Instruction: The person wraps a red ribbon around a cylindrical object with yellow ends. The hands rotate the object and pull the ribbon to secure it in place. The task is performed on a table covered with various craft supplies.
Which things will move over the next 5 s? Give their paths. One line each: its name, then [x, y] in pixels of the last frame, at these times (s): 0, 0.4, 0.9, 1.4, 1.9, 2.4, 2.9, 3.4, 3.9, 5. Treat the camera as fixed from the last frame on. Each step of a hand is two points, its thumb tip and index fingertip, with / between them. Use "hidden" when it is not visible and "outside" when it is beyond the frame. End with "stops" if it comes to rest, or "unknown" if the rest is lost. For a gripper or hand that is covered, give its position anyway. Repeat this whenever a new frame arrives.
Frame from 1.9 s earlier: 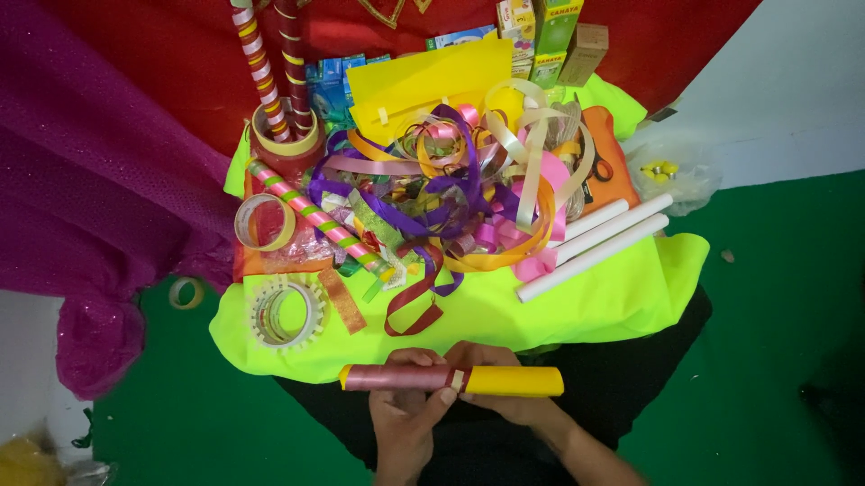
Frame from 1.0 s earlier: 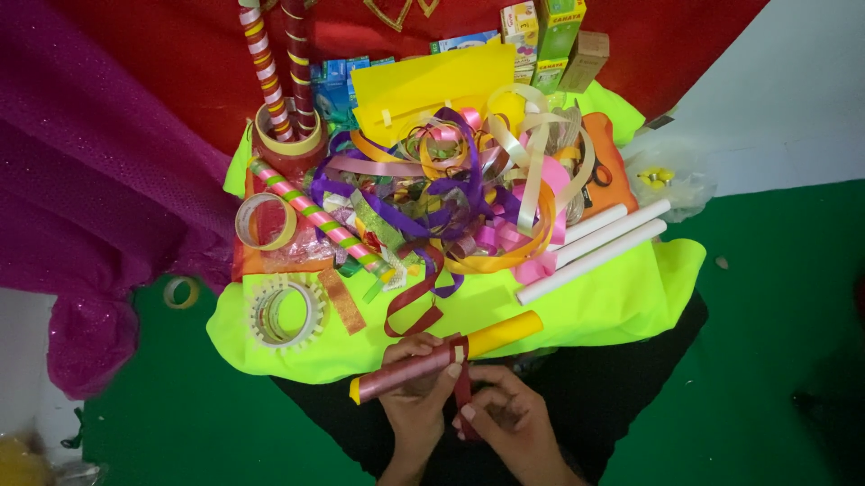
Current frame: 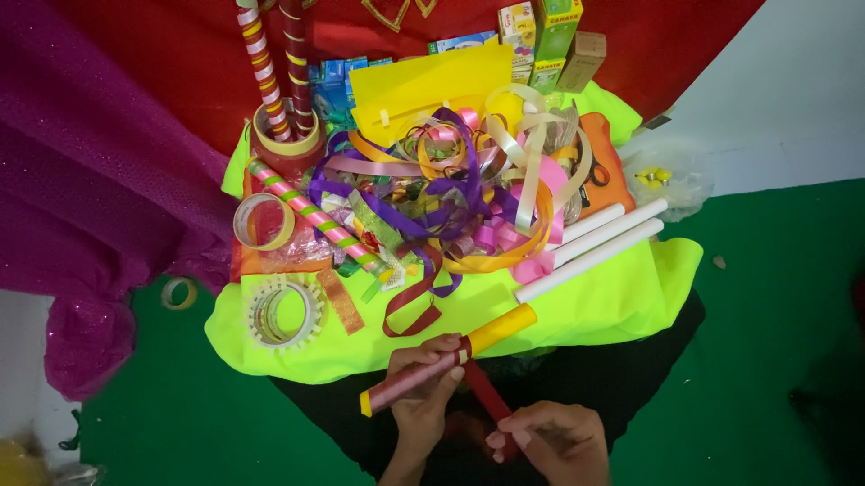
yellow tube wrapped in pink ribbon: [449, 358] [455, 370] [457, 383] [440, 391] [449, 410] [450, 408] [449, 383] [456, 386] [459, 390] [459, 399]
dark red ribbon: [487, 393] [502, 388] [515, 365] [486, 380] [485, 392] [469, 407] [461, 383] [476, 379] [477, 382] [473, 398]
left hand: [459, 369]/[437, 357] [471, 379]/[455, 370] [470, 389]/[451, 384] [459, 400]/[443, 381] [460, 424]/[443, 397] [461, 421]/[439, 392] [455, 390]/[434, 365] [464, 393]/[443, 368] [463, 400]/[444, 370] [464, 412]/[439, 384]
right hand: [510, 429]/[498, 422] [529, 398]/[522, 403] [537, 346]/[513, 346] [513, 367]/[505, 353] [505, 356]/[507, 361] [476, 382]/[466, 386] [456, 394]/[458, 365] [494, 360]/[486, 352] [486, 360]/[488, 352] [486, 382]/[477, 373]

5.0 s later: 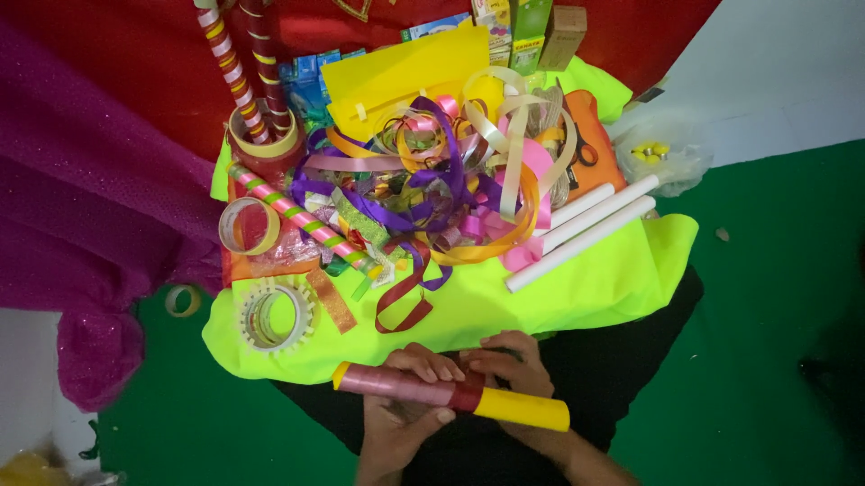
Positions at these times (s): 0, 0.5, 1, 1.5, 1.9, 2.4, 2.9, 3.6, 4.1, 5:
yellow tube wrapped in pink ribbon: [451, 396] [437, 359] [430, 351] [430, 348] [433, 356] [432, 351] [444, 365] [429, 361] [424, 353] [428, 352]
dark red ribbon: [468, 393] [459, 367] [466, 376] [478, 373] [486, 351] [475, 354] [477, 370] [467, 366] [460, 353] [458, 355]
left hand: [457, 408]/[431, 382] [443, 370]/[416, 350] [438, 358]/[413, 340] [443, 353]/[415, 343] [452, 357]/[433, 350] [451, 355]/[432, 342] [455, 373]/[439, 348] [464, 369]/[454, 348] [456, 360]/[450, 341] [453, 363]/[447, 343]
right hand: [482, 375]/[473, 367] [470, 398]/[470, 377] [485, 413]/[476, 405] [501, 411]/[491, 406] [500, 389]/[506, 360] [507, 366]/[509, 350] [487, 346]/[500, 356] [485, 374]/[487, 360] [497, 374]/[484, 361] [487, 376]/[484, 365]

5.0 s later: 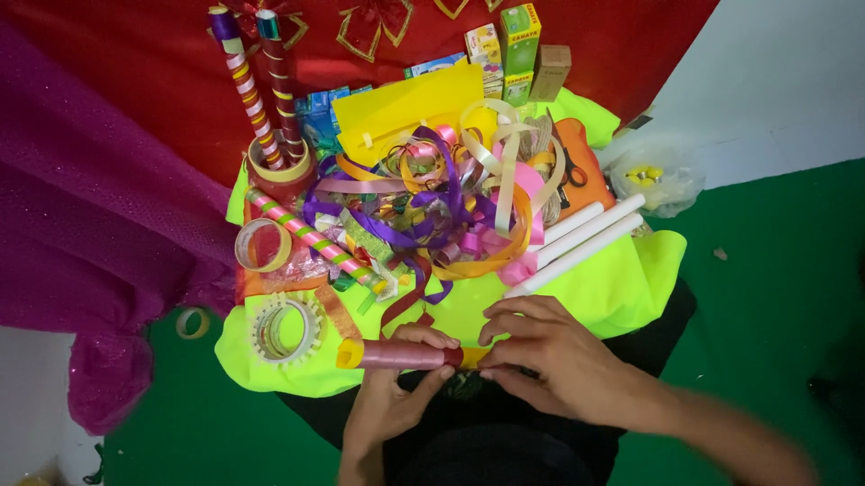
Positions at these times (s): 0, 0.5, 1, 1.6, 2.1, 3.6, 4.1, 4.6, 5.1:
yellow tube wrapped in pink ribbon: [426, 356] [421, 368] [409, 351] [406, 365] [410, 379] [401, 376] [405, 380] [416, 375] [417, 385]
dark red ribbon: [454, 358] [460, 385] [449, 356] [442, 362] [461, 384] [454, 392] [449, 400] [455, 400] [456, 406]
left hand: [450, 367]/[444, 347] [447, 389]/[443, 364] [459, 368]/[449, 347] [446, 372]/[437, 346] [452, 394]/[447, 365] [448, 395]/[442, 371] [449, 406]/[444, 379] [453, 404]/[451, 379] [453, 419]/[453, 390]
right hand: [480, 376]/[478, 367] [472, 379]/[480, 381] [466, 379]/[476, 373] [476, 391]/[471, 370] [488, 360]/[481, 361] [496, 364]/[485, 362] [480, 406]/[475, 392] [482, 397]/[471, 397] [476, 400]/[491, 396]

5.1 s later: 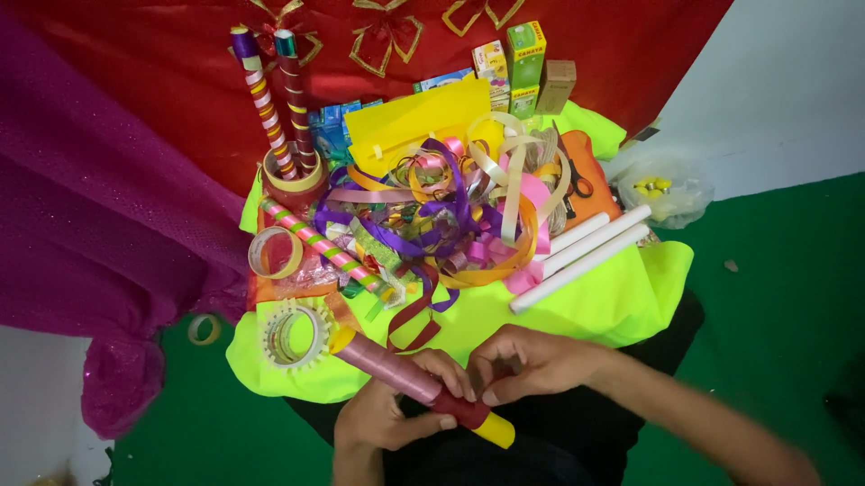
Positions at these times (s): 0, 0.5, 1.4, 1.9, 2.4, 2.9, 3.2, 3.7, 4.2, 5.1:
yellow tube wrapped in pink ribbon: [424, 387] [403, 350] [406, 367] [400, 347] [403, 358] [406, 365] [404, 371] [391, 406] [395, 391] [405, 399]
dark red ribbon: [462, 409] [448, 356] [455, 382] [441, 357] [449, 376] [462, 389] [459, 390] [454, 389] [439, 378] [457, 386]
left hand: [459, 422]/[460, 393] [455, 377]/[443, 332] [454, 388]/[452, 362] [457, 363]/[450, 340] [459, 384]/[451, 356] [460, 395]/[449, 368] [457, 398]/[446, 369] [465, 399]/[450, 380] [463, 383]/[454, 362] [474, 396]/[463, 378]
right hand: [483, 404]/[497, 400] [467, 376]/[477, 366] [476, 375]/[487, 380] [475, 375]/[475, 364] [497, 370]/[488, 358] [490, 357]/[486, 359] [498, 353]/[493, 353] [501, 357]/[505, 362] [487, 402]/[495, 390] [503, 361]/[510, 354]

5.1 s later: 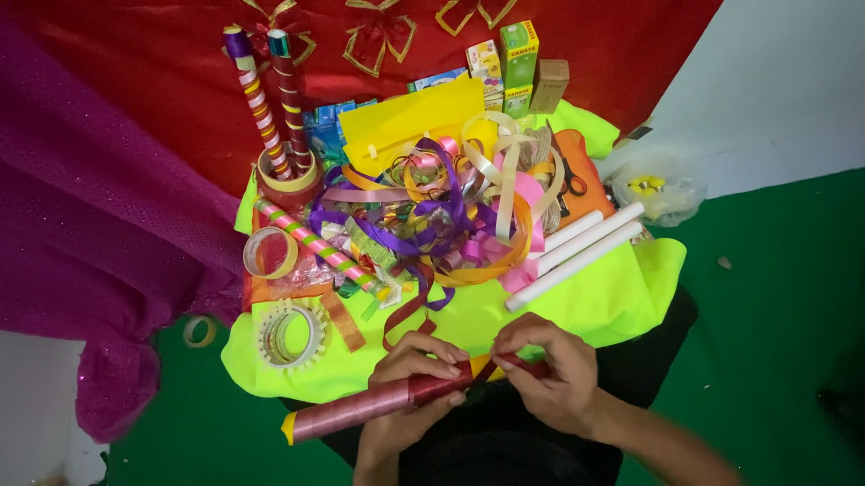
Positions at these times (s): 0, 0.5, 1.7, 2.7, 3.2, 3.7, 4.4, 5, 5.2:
yellow tube wrapped in pink ribbon: [400, 396] [396, 382] [396, 385] [411, 356] [414, 361] [417, 377] [389, 359] [390, 359] [395, 350]
dark red ribbon: [451, 382] [452, 374] [453, 379] [442, 381] [446, 391] [450, 409] [434, 378] stops
left hand: [468, 392]/[457, 374] [466, 386]/[438, 363] [470, 385]/[451, 367] [465, 397]/[454, 370] [462, 413]/[455, 384] [460, 432]/[461, 401] [447, 384]/[448, 365] [452, 395]/[453, 373] [452, 382]/[453, 371]
right hand: [497, 357]/[504, 350] [496, 355]/[502, 348] [482, 384]/[497, 376] [483, 371]/[460, 359] [477, 409]/[475, 409] [479, 424]/[485, 418] [467, 408]/[476, 398] [481, 409]/[497, 399] [479, 415]/[503, 408]

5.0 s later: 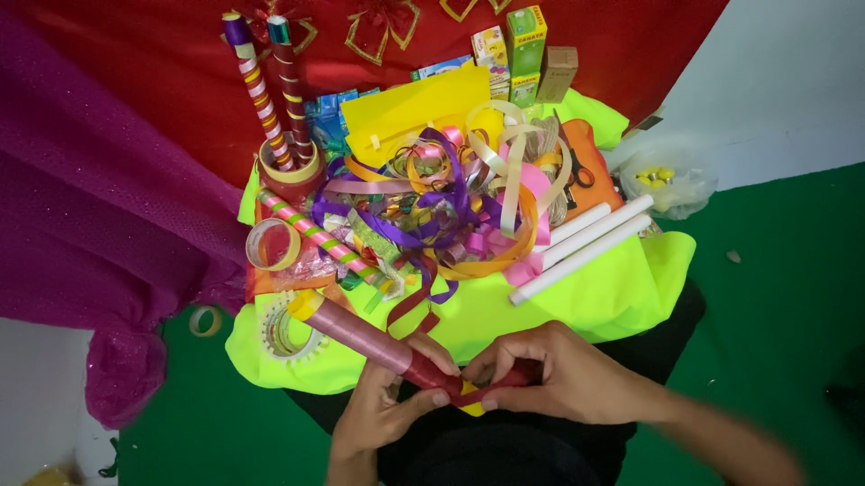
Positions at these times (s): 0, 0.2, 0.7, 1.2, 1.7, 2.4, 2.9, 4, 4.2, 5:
yellow tube wrapped in pink ribbon: [391, 354] [396, 345] [397, 357] [391, 351] [382, 359] [384, 368] [376, 367] [373, 380] [372, 387] [371, 389]
left hand: [453, 391]/[454, 369] [453, 378]/[454, 366] [452, 399]/[453, 378] [456, 383]/[453, 357] [452, 372]/[448, 358] [449, 399]/[452, 381] [458, 372]/[454, 353] [458, 390]/[456, 366] [458, 387]/[459, 359] [453, 372]/[447, 355]
right hand: [483, 405]/[499, 395] [481, 412]/[505, 406] [481, 401]/[510, 395] [473, 393]/[493, 387] [477, 408]/[486, 398] [473, 388]/[484, 383] [475, 387]/[486, 376] [476, 363]/[475, 361] [476, 366]/[480, 360] [483, 405]/[493, 398]

